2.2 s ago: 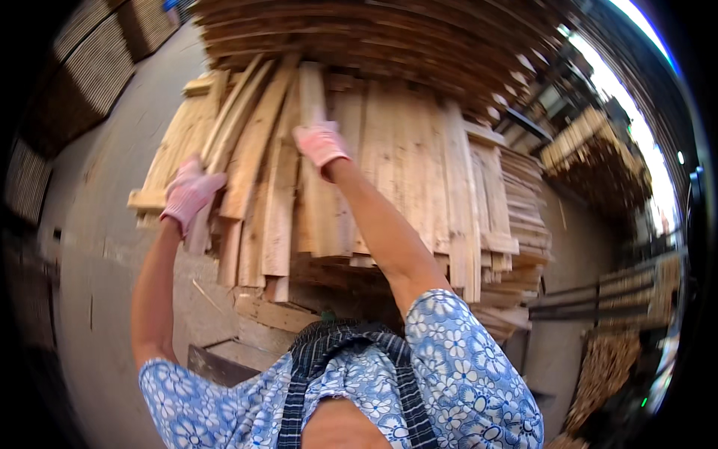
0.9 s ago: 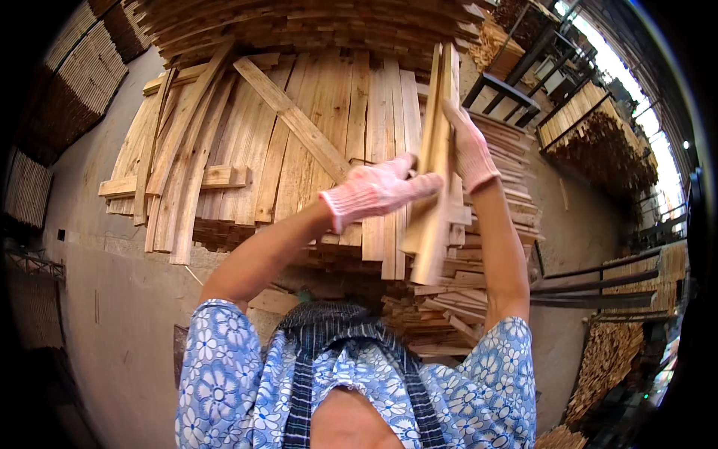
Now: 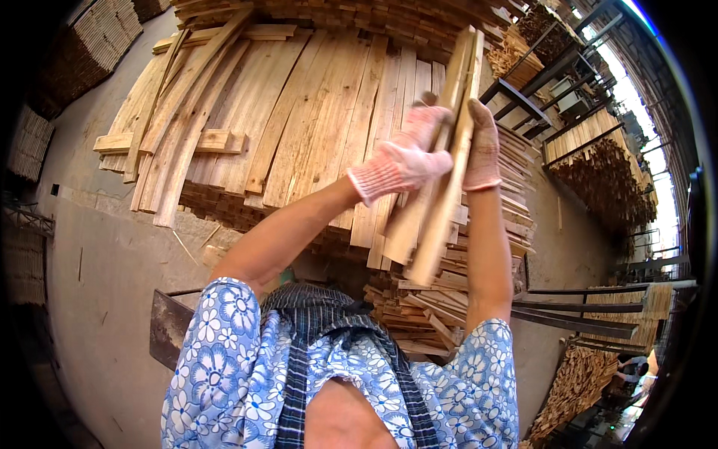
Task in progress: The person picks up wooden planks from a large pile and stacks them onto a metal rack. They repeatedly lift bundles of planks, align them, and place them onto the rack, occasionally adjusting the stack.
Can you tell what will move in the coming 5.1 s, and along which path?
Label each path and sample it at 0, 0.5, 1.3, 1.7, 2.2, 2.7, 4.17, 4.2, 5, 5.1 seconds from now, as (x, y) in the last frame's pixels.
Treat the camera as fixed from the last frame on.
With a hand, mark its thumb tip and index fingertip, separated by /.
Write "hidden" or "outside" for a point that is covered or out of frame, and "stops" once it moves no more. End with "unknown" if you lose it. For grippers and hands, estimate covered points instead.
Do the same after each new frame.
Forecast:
small bunch of wooden planks: (451, 163) (467, 163) (444, 149) (420, 138) (362, 127) (362, 127) hidden hidden hidden hidden
flat pale wooden plank: (431, 152) (431, 154) (420, 155) (381, 138) (381, 138) (381, 138) hidden hidden hidden hidden
narrow wooden plank: (193, 129) (193, 129) (193, 129) (193, 129) (185, 129) (295, 109) (461, 159) (460, 156) (463, 165) (463, 165)
pair of wooden spacer slats: (191, 81) (191, 81) (191, 81) (191, 81) (164, 119) (177, 121) (177, 121) (177, 121) (180, 124) (190, 119)
bunch of thin wooden spacer slats: (154, 101) (154, 101) (154, 101) (154, 101) (154, 101) (158, 101) (160, 111) (157, 116) (159, 94) (165, 84)
left hand: (443, 161)/(449, 122) (405, 273)/(420, 251) (401, 236)/(418, 215) (336, 201)/(344, 166) (162, 109)/(161, 98) (157, 145)/(145, 121) (153, 164)/(145, 127) (153, 165)/(144, 128) (153, 137)/(148, 104) (156, 128)/(155, 103)
right hand: (471, 98)/(446, 100) (463, 123)/(472, 124) (424, 112)/(453, 103) (413, 100)/(427, 75) (184, 90)/(211, 89) (306, 106)/(326, 76) (458, 148)/(460, 136) (455, 148)/(457, 136) (183, 104)/(207, 72) (180, 109)/(205, 75)

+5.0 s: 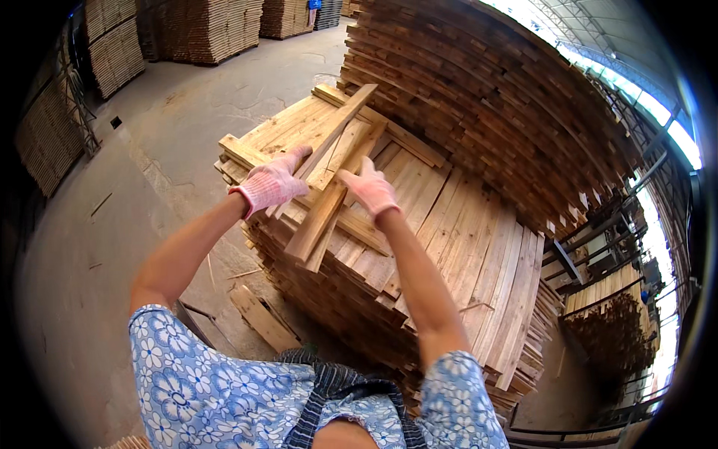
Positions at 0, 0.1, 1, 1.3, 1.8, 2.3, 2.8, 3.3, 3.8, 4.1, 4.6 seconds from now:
pair of wooden spacer slats: (335, 194) (340, 193) (504, 283) (500, 245) (487, 204) (493, 208) stops
bunch of thin wooden spacer slats: (320, 148) (323, 141) (311, 135) (265, 215) (345, 351) (406, 335) (419, 349) (440, 356) (435, 351) (423, 368) (455, 310)
bent wood splinter: (471, 306) (471, 306) (471, 306) (471, 306) (471, 306) (471, 306) (488, 322) (505, 275) (505, 328) (505, 328) (484, 332)
left hand: (303, 188)/(306, 150) (301, 178)/(306, 152) (313, 152)/(308, 123) (288, 247)/(276, 231) (362, 365)/(364, 363) (414, 346)/(415, 348) (417, 348)/(416, 351) (432, 357)/(432, 358) (430, 352)/(432, 353) (429, 383)/(427, 379) (457, 381)/(460, 359)
right hand: (342, 177)/(366, 158) (330, 176)/(359, 157) (496, 292)/(508, 266) (498, 274)/(503, 247) (497, 225)/(489, 203) (496, 222)/(489, 202) (489, 318)/(482, 306) (485, 298)/(486, 292) (517, 315)/(530, 301) (508, 323)/(516, 307) (476, 342)/(479, 319)

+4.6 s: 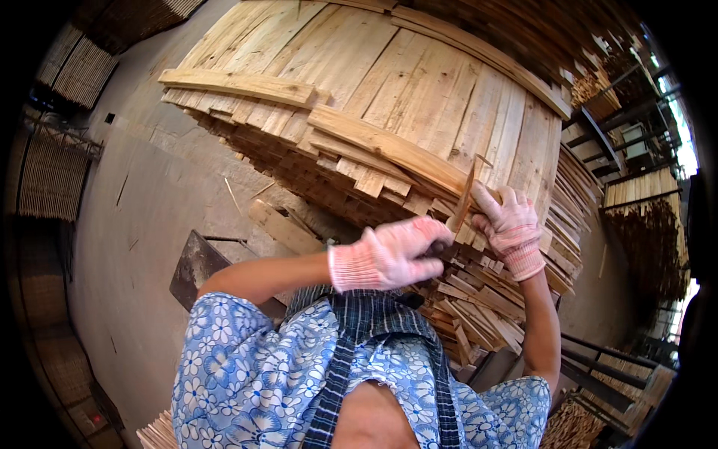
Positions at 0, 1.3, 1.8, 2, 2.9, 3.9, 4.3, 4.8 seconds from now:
bunch of thin wooden spacer slats: (421, 166) (430, 179) (425, 155) stops
large bundle of wooden planks: hidden (516, 330) (516, 330) (516, 330) (470, 325) (480, 317) (473, 318) (468, 315)
left hand: (439, 271)/(445, 240) (267, 187)/(284, 166) (412, 319)/(433, 325) (386, 312)/(397, 311) (477, 289)/(493, 279) (439, 299)/(455, 298) (465, 311)/(476, 295) (461, 311)/(479, 293)
right hand: (477, 218)/(473, 183) (454, 213)/(472, 168) (485, 285)/(512, 293) (412, 315)/(417, 316) (448, 323)/(441, 330) (449, 329)/(439, 318) (453, 332)/(445, 320) (455, 330)/(448, 322)

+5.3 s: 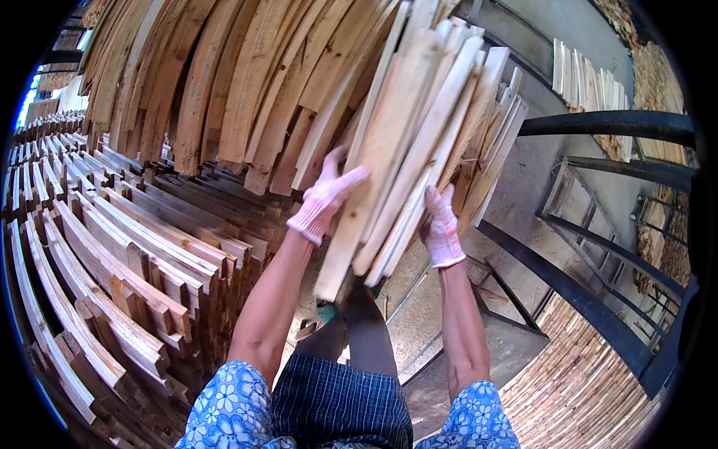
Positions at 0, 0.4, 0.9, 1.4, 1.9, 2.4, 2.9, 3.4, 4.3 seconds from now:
large bundle of wooden planks: (404, 157) (410, 171) (404, 199) (390, 322) (367, 333) hidden hidden hidden hidden
left hand: (371, 172)/(340, 150) (382, 207)/(354, 174) (362, 216)/(360, 203) (348, 316)/(338, 288) (344, 340)/(333, 292) unknown
right hand: (427, 189)/(443, 186) (448, 196)/(422, 188) (438, 220)/(413, 210) (449, 315)/(427, 292) (430, 332)/(409, 306) unknown

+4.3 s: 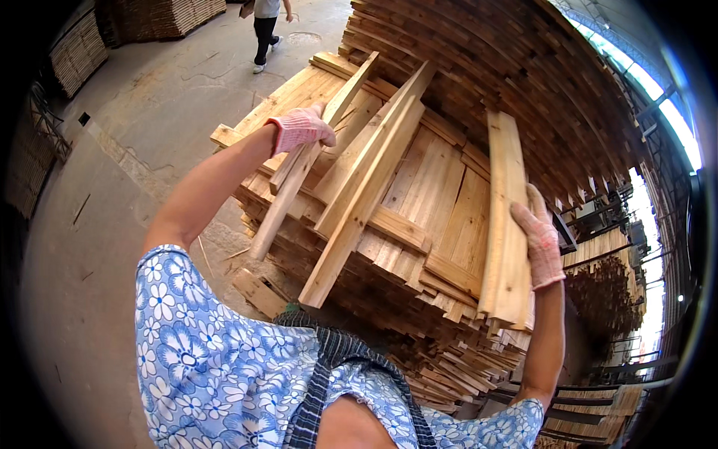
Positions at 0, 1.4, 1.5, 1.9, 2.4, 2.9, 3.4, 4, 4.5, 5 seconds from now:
large bundle of wooden planks: (507, 224) (525, 249) stops
few pale wooden planks: (314, 152) (302, 110) (302, 110) (302, 110) (286, 115) (304, 130) (308, 134) (313, 141) (329, 115) (329, 115)
knotty wooden plank: (372, 152) (397, 161) (401, 164) (338, 152) (330, 154) (337, 154) (348, 160) (347, 167) (357, 150) (357, 150)
long wooden plank: (361, 204) (361, 204) (380, 238) (426, 236) (434, 210) hidden hidden hidden hidden hidden
left hand: (330, 145)/(322, 111) (411, 171)/(410, 131) (412, 175)/(414, 135) (353, 157)/(351, 122) (292, 110)/(279, 99) (309, 100)/(300, 100) (321, 106)/(299, 110) (323, 113)/(299, 108) (255, 209)/(239, 185) (272, 96)/(266, 79)
right hand: (516, 205)/(525, 186) (424, 178)/(445, 164) (404, 183)/(423, 174) (425, 184)/(436, 154) (465, 171)/(475, 165) (353, 104)/(374, 97) (360, 100)/(375, 93) (366, 114)/(386, 108) (436, 139)/(443, 118) (471, 171)/(480, 147)

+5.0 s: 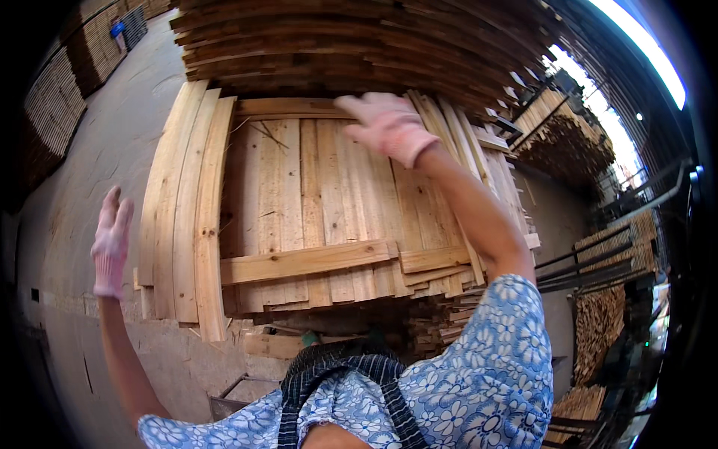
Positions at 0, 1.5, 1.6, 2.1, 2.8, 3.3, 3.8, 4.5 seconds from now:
large bundle of wooden planks: (462, 168) (483, 199) (469, 192) (465, 193) (471, 199) (482, 202) (452, 193) (308, 200)
slim pale wooden planks: hidden (386, 180) (368, 183) (418, 191) (413, 178) (433, 181) (418, 182) (264, 184)
left hand: (122, 203)/(113, 187) (412, 157)/(374, 118) (400, 168)/(379, 122) (439, 175)/(413, 149) (432, 169)/(409, 131) (450, 166)/(425, 132) (430, 194)/(434, 171) (272, 172)/(271, 140)
right hand: (350, 133)/(347, 100) (485, 177)/(484, 151) (485, 175)/(484, 151) (464, 163)/(476, 144) (464, 168)/(468, 144) (486, 171)/(489, 147) (464, 182)/(466, 161) (313, 156)/(316, 135)

